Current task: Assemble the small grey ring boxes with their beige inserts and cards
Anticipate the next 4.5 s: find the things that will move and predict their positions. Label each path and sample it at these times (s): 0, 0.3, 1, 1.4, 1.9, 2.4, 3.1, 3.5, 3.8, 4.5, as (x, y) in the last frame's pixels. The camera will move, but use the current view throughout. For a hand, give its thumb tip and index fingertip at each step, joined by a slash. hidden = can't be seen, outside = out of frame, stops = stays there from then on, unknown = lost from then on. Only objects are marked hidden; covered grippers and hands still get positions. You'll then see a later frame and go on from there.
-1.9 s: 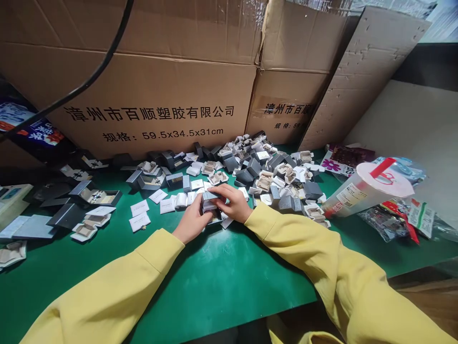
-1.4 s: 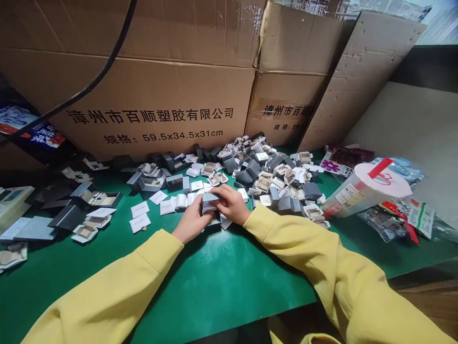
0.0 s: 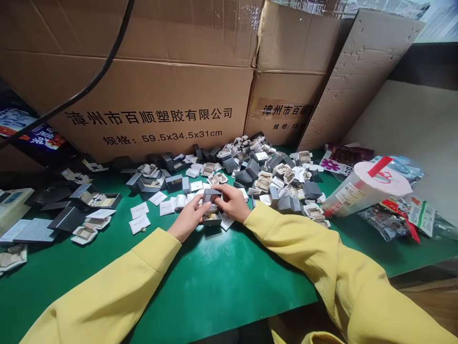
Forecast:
grey hinged ring box: (212, 207) (210, 206) (210, 205) (209, 205) (194, 199) (195, 200) (203, 198) (210, 197) (212, 199) (206, 199)
right hand: (215, 197)/(211, 191) (215, 197)/(213, 187) (215, 208)/(217, 209) (219, 208)/(212, 207) (219, 207)/(213, 205) (224, 193)/(218, 193) (218, 201)/(217, 190) (222, 199)/(215, 190) (219, 197)/(215, 185) (225, 185)/(226, 170)

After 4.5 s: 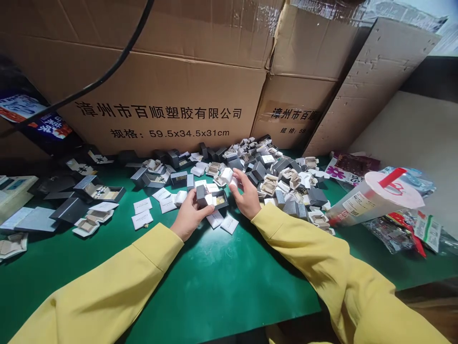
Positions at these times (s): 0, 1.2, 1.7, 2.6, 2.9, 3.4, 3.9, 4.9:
white and beige ring insert: (225, 177) (218, 198) (218, 196) (215, 196) (214, 196) hidden hidden hidden
right hand: (231, 186)/(233, 170) (216, 208)/(214, 186) (215, 207)/(216, 189) (215, 203)/(213, 203) (215, 203)/(214, 204) (216, 203)/(214, 203) (216, 207)/(211, 198) (214, 211)/(209, 208)

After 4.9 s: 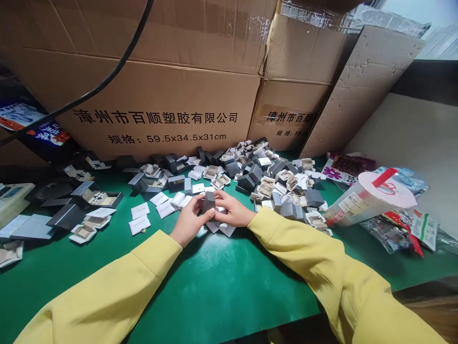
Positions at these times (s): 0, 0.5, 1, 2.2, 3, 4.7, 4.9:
right hand: (211, 214)/(207, 212) (213, 213)/(209, 208) (210, 215)/(207, 213) (211, 212)/(210, 212) (207, 217)/(208, 215) (211, 212)/(207, 212) (211, 210)/(207, 202)

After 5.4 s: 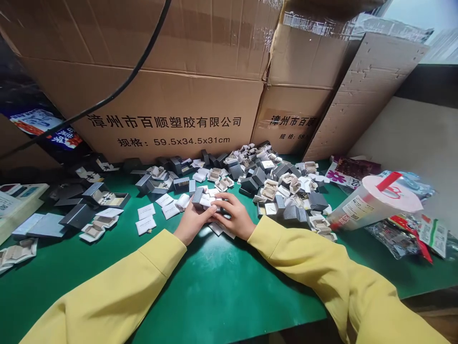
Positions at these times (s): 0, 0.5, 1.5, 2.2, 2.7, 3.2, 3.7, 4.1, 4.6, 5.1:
grey hinged ring box: (203, 202) (201, 205) (210, 208) (212, 210) (212, 209) (214, 210) (213, 208) (232, 198) (230, 204) (223, 206)
left hand: (216, 205)/(208, 191) (208, 200)/(204, 191) (209, 208)/(212, 196) (217, 210)/(214, 193) (221, 213)/(218, 196) (222, 215)/(219, 197) (222, 219)/(215, 195) (240, 209)/(238, 187) (238, 216)/(233, 189) (217, 214)/(217, 208)
right hand: (216, 214)/(212, 206) (214, 215)/(211, 202) (212, 218)/(210, 206) (217, 212)/(214, 205) (215, 215)/(213, 206) (213, 216)/(213, 207) (218, 214)/(214, 208) (229, 203)/(227, 197) (240, 195)/(236, 187) (224, 217)/(222, 194)

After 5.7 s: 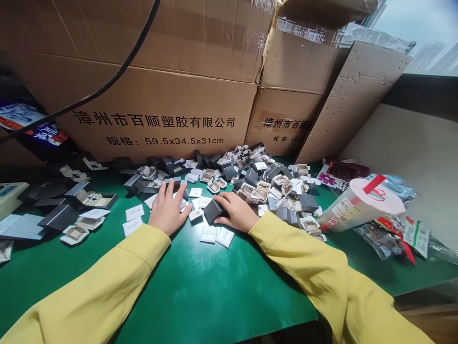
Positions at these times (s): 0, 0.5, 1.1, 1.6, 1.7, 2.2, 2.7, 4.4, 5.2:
grey hinged ring box: (213, 211) (212, 211) (213, 204) (204, 214) (204, 214) (194, 206) (194, 205) hidden (81, 190)
grey hinged ring box: (175, 187) (188, 198) (185, 195) stops
small white card: (225, 237) (225, 237) (225, 237) (225, 237) (225, 237) (222, 237) (232, 221) stops
left hand: (190, 204)/(186, 185) (191, 204)/(191, 189) (205, 218)/(206, 194) (203, 209)/(204, 203) (203, 209)/(203, 204) (193, 200)/(192, 198) (194, 200)/(193, 197) unknown
right hand: (213, 223)/(212, 199) (213, 223)/(212, 198) (221, 203)/(217, 196) (212, 222)/(215, 206) (213, 222)/(215, 208) (209, 241)/(202, 229) (221, 207)/(216, 195) (229, 198)/(226, 197) (211, 227)/(200, 222)

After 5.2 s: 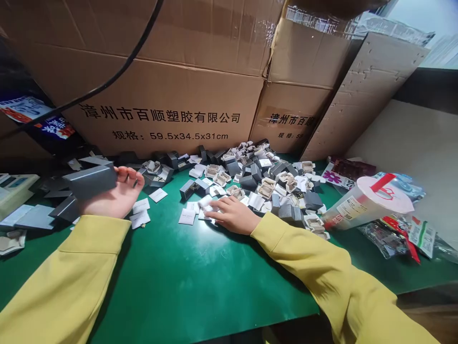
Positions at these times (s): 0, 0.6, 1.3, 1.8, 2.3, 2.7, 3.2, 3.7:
grey hinged ring box: (92, 183) (182, 208) (185, 206) stops
left hand: (100, 175)/(115, 172) (183, 200)/(189, 201) (187, 200)/(191, 197) stops
right hand: (216, 222)/(205, 217) (235, 193)/(227, 189) (276, 191)/(274, 171) (285, 170)/(277, 166) (283, 165)/(280, 169) (280, 194)/(291, 179) (288, 190)/(293, 178) (276, 208)/(271, 188)

